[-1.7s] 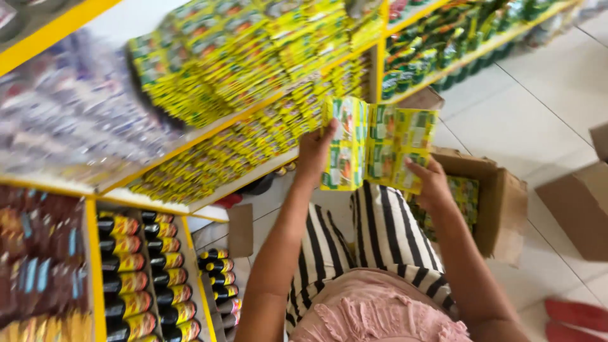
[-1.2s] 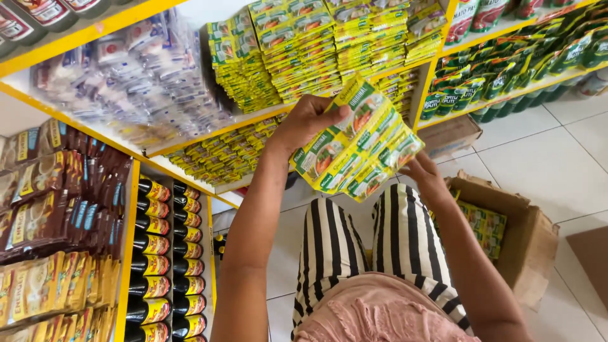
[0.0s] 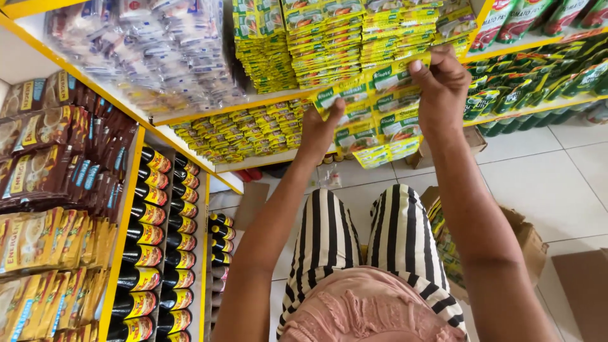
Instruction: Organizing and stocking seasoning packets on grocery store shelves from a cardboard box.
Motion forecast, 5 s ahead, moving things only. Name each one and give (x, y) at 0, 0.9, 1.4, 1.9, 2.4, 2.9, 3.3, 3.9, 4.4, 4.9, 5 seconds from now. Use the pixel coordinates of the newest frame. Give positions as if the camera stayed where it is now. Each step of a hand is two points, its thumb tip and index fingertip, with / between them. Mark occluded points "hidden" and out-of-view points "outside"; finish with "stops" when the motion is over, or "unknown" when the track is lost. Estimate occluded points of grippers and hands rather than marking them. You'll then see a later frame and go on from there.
yellow-green Knorr seasoning packet strip: (372, 114) (363, 89) (350, 101) (356, 108) (372, 145) (385, 166) (392, 162) (387, 154) (374, 156) (352, 75) (340, 25)
left hand: (343, 107)/(346, 105) (323, 57)/(331, 56) (303, 56)/(310, 55) (307, 109)/(322, 109) (321, 154)/(369, 143) (357, 164)/(359, 141) (362, 149)/(358, 140) (347, 133)/(344, 127) (338, 152)/(343, 140) (321, 70)/(305, 62) (309, 24)/(292, 20)
right hand: (413, 68)/(418, 63) (396, 118)/(392, 101) (396, 114)/(400, 115) (383, 94)/(392, 102) (396, 122)/(408, 122) (419, 167)/(416, 155) (425, 152)/(432, 148) (427, 159)/(443, 125) (407, 164)/(405, 145) (387, 102)/(388, 69) (377, 55)/(382, 21)

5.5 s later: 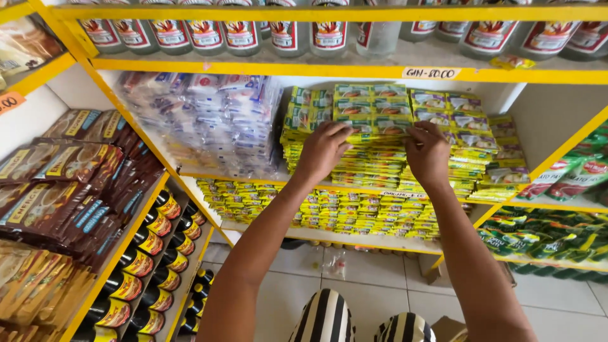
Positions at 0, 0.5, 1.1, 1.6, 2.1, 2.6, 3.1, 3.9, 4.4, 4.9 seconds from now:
left hand: (353, 146)/(352, 129) (373, 185)/(376, 169) outside outside outside outside outside outside outside outside
right hand: (405, 138)/(408, 129) (419, 200)/(416, 196) outside outside outside outside outside outside outside outside

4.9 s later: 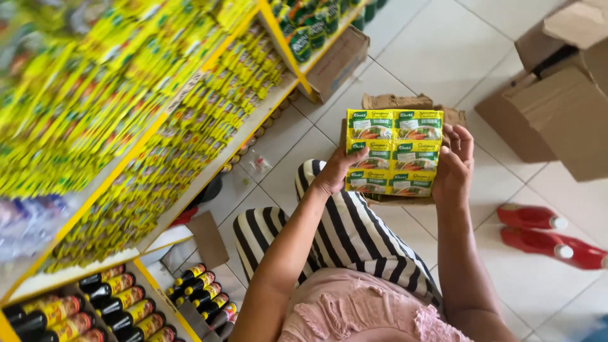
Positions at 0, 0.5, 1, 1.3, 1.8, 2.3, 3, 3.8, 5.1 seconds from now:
yellow-green Knorr seasoning packet strip: (393, 153) (331, 169) (261, 176) (161, 124) (4, 43) outside hidden hidden hidden
yellow-purple Knorr seasoning packet strip: hidden hidden hidden hidden hidden hidden (400, 131) (400, 131) (409, 122)
left hand: (366, 149)/(373, 138) (290, 190)/(290, 160) (217, 222)/(207, 186) (116, 184)/(91, 156) outside outside (320, 131)/(322, 128) (395, 145)/(395, 140) (392, 145)/(399, 137)
right hand: (440, 151)/(447, 132) (359, 184)/(354, 153) (279, 181)/(262, 148) (190, 124)/(158, 81) (29, 12)/outside (25, 30)/(16, 16) (328, 142)/(326, 139) (405, 139)/(404, 137) (411, 128)/(408, 126)

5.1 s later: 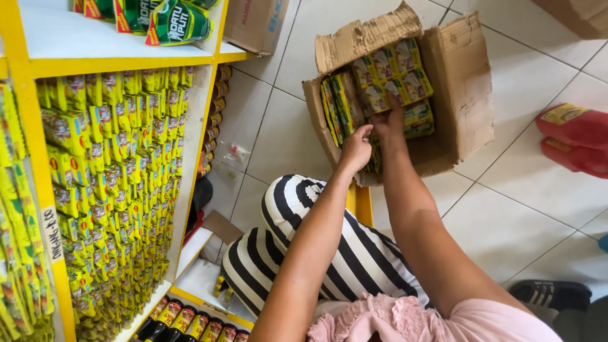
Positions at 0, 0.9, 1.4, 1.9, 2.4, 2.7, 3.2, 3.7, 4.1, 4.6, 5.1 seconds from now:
yellow-purple Knorr seasoning packet strip: (391, 76) (390, 173) (239, 257) (173, 332) (109, 299) outside outside outside outside outside hidden
left hand: (363, 142)/(370, 126) (315, 192)/(341, 163) (186, 316)/(179, 275) outside/(115, 335) outside/(60, 318) outside outside outside outside (49, 255)/(41, 251) (293, 146)/(295, 139)
right hand: (390, 95)/(387, 92) (413, 209)/(408, 184) (257, 282)/(240, 245) outside (170, 322)/(134, 291) outside outside outside outside (57, 170)/(56, 168) (317, 123)/(313, 119)

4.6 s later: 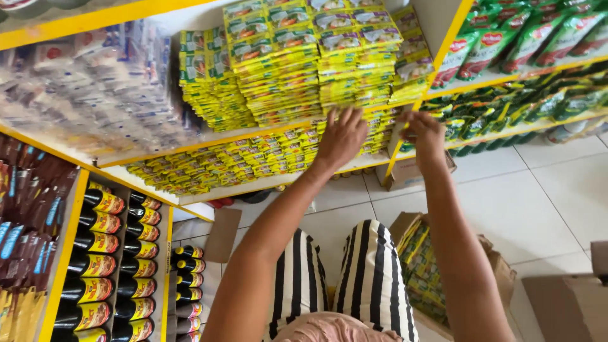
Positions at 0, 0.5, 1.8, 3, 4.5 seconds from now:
yellow-green Knorr seasoning packet strip: (427, 269) (427, 269) (427, 269) (457, 256) (430, 242)
left hand: (367, 131)/(362, 126) (432, 219)/(429, 219) (430, 263)/(431, 251) (437, 261)/(436, 247) (398, 224)/(399, 217)
right hand: (411, 119)/(407, 118) (454, 222)/(449, 219) (429, 258)/(431, 255) (460, 266)/(456, 264) (456, 248)/(462, 234)

